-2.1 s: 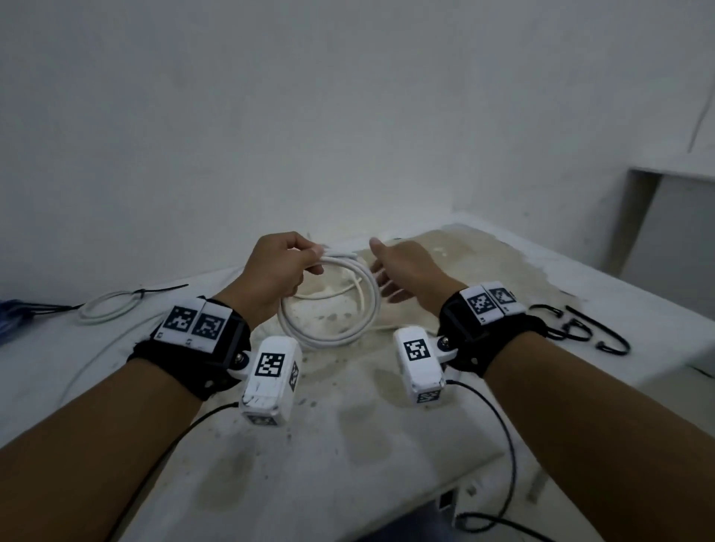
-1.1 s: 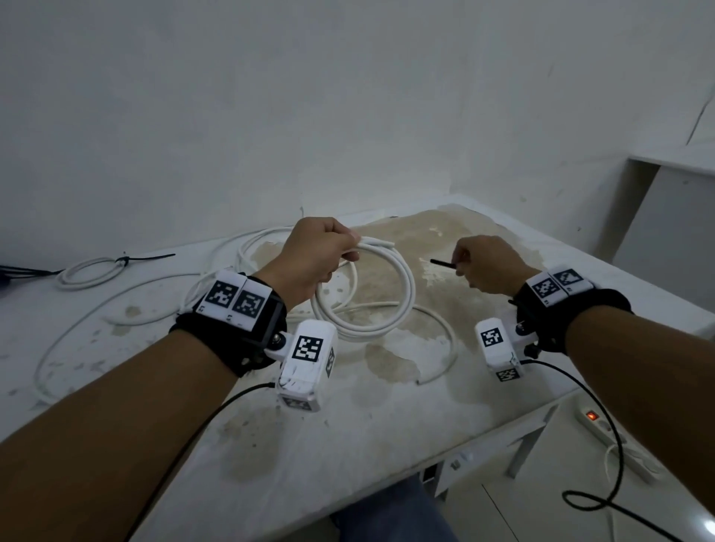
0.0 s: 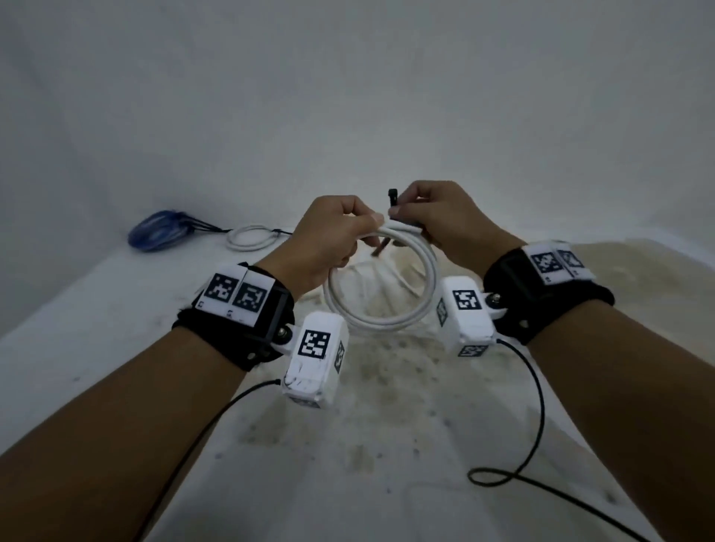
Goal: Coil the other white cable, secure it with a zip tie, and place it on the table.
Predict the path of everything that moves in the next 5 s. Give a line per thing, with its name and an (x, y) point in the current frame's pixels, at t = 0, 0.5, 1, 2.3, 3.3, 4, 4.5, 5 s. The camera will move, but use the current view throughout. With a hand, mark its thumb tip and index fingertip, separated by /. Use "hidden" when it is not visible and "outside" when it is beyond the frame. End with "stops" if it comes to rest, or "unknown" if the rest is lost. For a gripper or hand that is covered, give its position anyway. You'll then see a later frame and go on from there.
coiled white cable: (381, 277) (340, 248) (333, 255) (323, 251) (323, 255) (328, 255) (346, 257) (346, 252)
black zip tie: (391, 218) (340, 207) (338, 214) (315, 198) (331, 206) (337, 209) (355, 203) (345, 188)
left hand: (380, 220)/(375, 229) (332, 197)/(335, 205) (337, 204)/(347, 210) (318, 197)/(327, 203) (332, 203)/(341, 211) (339, 202)/(350, 207) (350, 206)/(361, 213) (337, 198)/(345, 204)
right hand: (392, 214)/(401, 214) (348, 203)/(346, 207) (343, 205)/(349, 203) (331, 190)/(323, 186) (338, 192)/(340, 191) (344, 190)/(349, 205) (366, 172)/(363, 184) (346, 184)/(350, 193)

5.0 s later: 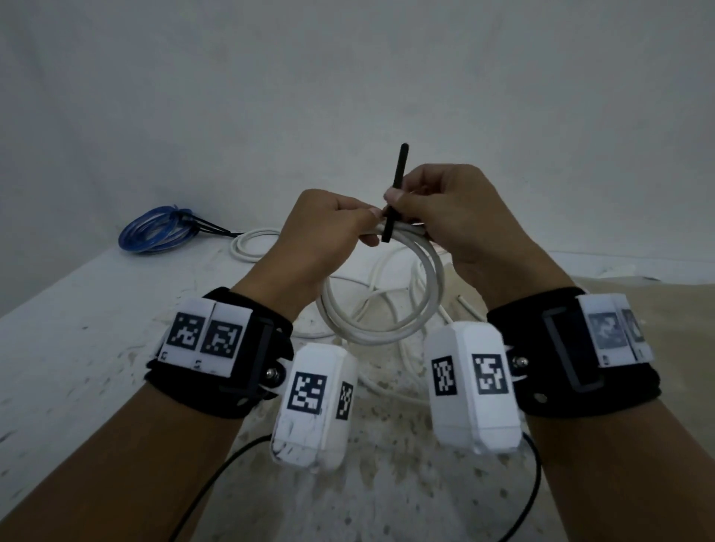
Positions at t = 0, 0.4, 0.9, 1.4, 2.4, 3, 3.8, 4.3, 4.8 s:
coiled white cable: (381, 285) (389, 289) (390, 279) (392, 290) (389, 303) (367, 283) (224, 221) (232, 221) (249, 239)
black zip tie: (394, 199) (411, 196) (419, 208) (414, 211) (406, 231) (379, 220) (278, 179) (277, 199) (290, 216)
left hand: (373, 209)/(385, 219) (387, 213)/(406, 215) (409, 222)/(420, 233) (402, 222)/(415, 240) (403, 237)/(413, 259) (373, 203)/(358, 197) (134, 181)/(172, 193) (165, 194)/(191, 214) (183, 246)/(195, 259)
right hand: (388, 191)/(393, 204) (406, 177)/(415, 190) (409, 196)/(417, 207) (408, 201)/(411, 212) (406, 229)/(407, 242) (367, 187)/(364, 230) (262, 154)/(250, 188) (269, 193)/(260, 203) (271, 235)/(283, 236)

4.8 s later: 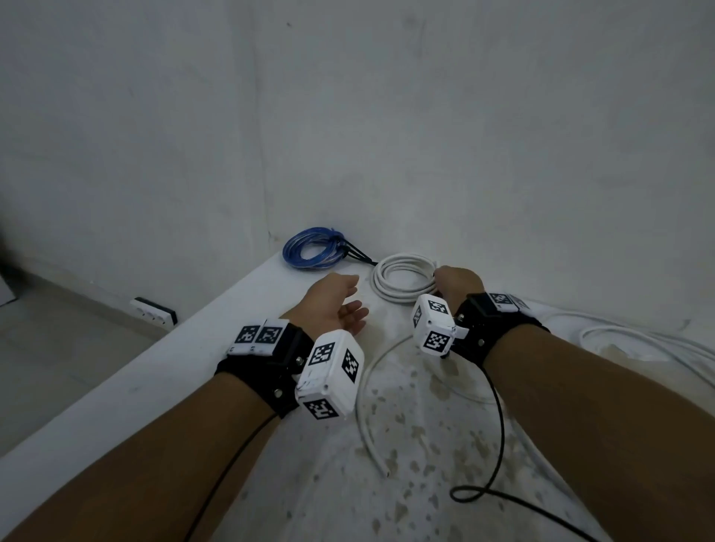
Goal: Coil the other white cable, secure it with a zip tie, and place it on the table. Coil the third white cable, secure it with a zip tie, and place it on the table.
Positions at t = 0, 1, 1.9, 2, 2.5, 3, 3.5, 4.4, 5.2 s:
coiled white cable: (403, 276) (437, 291) stops
black zip tie: (469, 270) (483, 302) stops
long white cable: (525, 374) (596, 409) (601, 402) (592, 408) (630, 416) (613, 387) (578, 356) (710, 444) (584, 424)
left hand: (361, 279)/(364, 291) (542, 422)/(525, 422) (435, 382)/(433, 397) (450, 410)/(437, 419) (611, 468)/(615, 477) (714, 256)/(692, 293) outside outside unknown
right hand: (425, 277)/(445, 284) (686, 464)/outside (702, 461)/outside (693, 454)/outside (695, 461)/(711, 457) (697, 452)/outside (709, 459)/outside outside outside

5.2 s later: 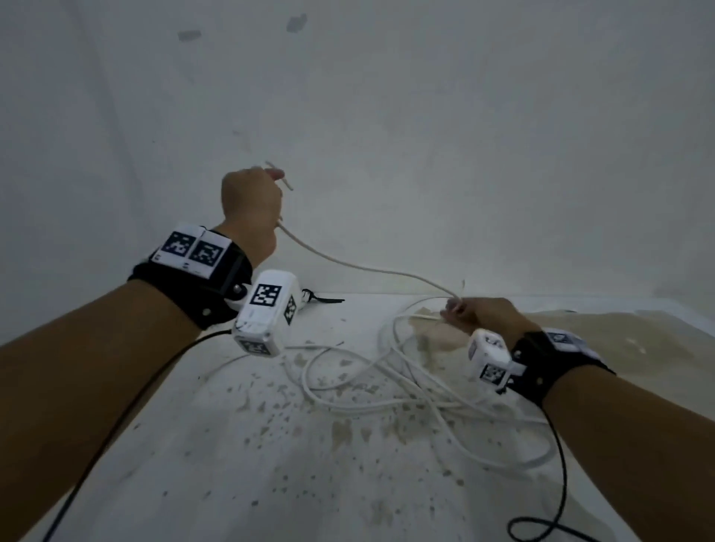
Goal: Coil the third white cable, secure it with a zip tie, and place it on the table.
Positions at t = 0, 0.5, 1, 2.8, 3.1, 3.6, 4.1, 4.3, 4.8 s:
long white cable: (397, 358) (393, 343) (425, 335) (424, 342) (401, 335) (369, 331) (370, 330) (370, 328) (377, 329)
right hand: (454, 308)/(450, 306) (431, 239)/(426, 230) (500, 149)/(483, 138) (481, 251)/(460, 253) (456, 245)/(436, 252) (402, 245)/(382, 241) (408, 233)/(397, 234) (391, 236)/(379, 237) (391, 218)/(400, 241)

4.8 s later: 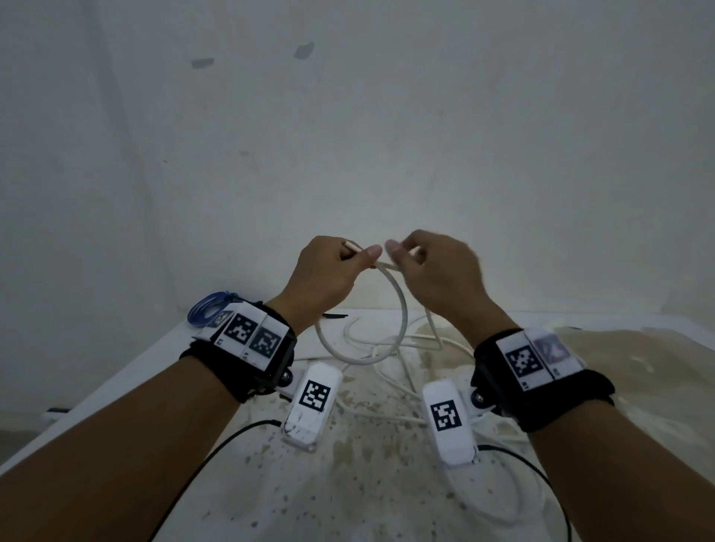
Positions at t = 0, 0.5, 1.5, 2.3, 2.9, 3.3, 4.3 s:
long white cable: (380, 346) (391, 341) (407, 329) (403, 352) (403, 336) (394, 348) (399, 350)
left hand: (380, 241)/(373, 271) (362, 230)/(360, 263) (382, 228)/(390, 226) (392, 243)/(390, 264) (373, 250)/(382, 256) (394, 253)/(402, 258) (396, 261)/(397, 269)
right hand: (394, 237)/(402, 259) (391, 248)/(393, 273) (426, 247)/(420, 273) (394, 256)/(393, 284) (431, 242)/(432, 267) (405, 259)/(400, 279) (400, 268)/(389, 285)

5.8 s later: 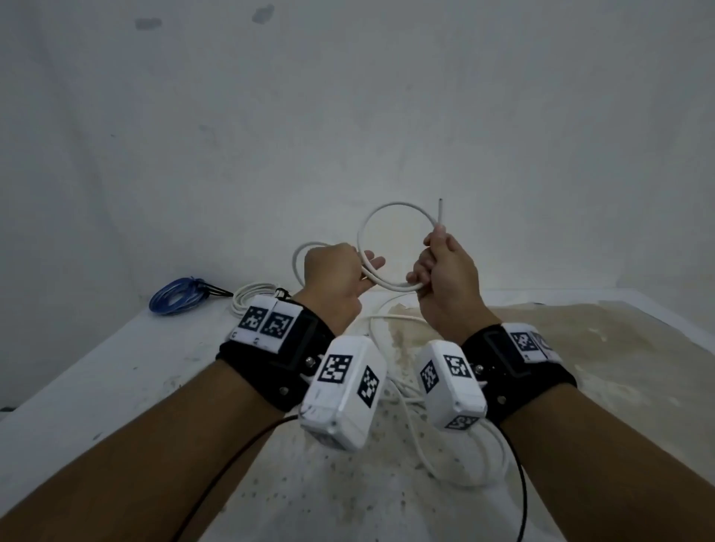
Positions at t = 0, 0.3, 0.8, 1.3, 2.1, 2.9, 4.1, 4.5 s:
long white cable: (397, 291) (372, 302) (339, 333) (341, 327) (342, 331) (340, 335) (366, 285) (392, 269)
left hand: (350, 255)/(361, 250) (324, 228)/(345, 243) (322, 278)/(326, 294) (311, 266)/(321, 279) (324, 257)/(343, 264) (353, 253)/(351, 264) (309, 211)/(301, 220) (375, 287)/(366, 329)
right hand: (439, 226)/(425, 244) (410, 237)/(402, 257) (357, 267)/(357, 287) (369, 263)/(369, 281) (364, 267)/(367, 287) (356, 266)/(365, 287) (398, 212)/(387, 230) (438, 211)/(415, 222)

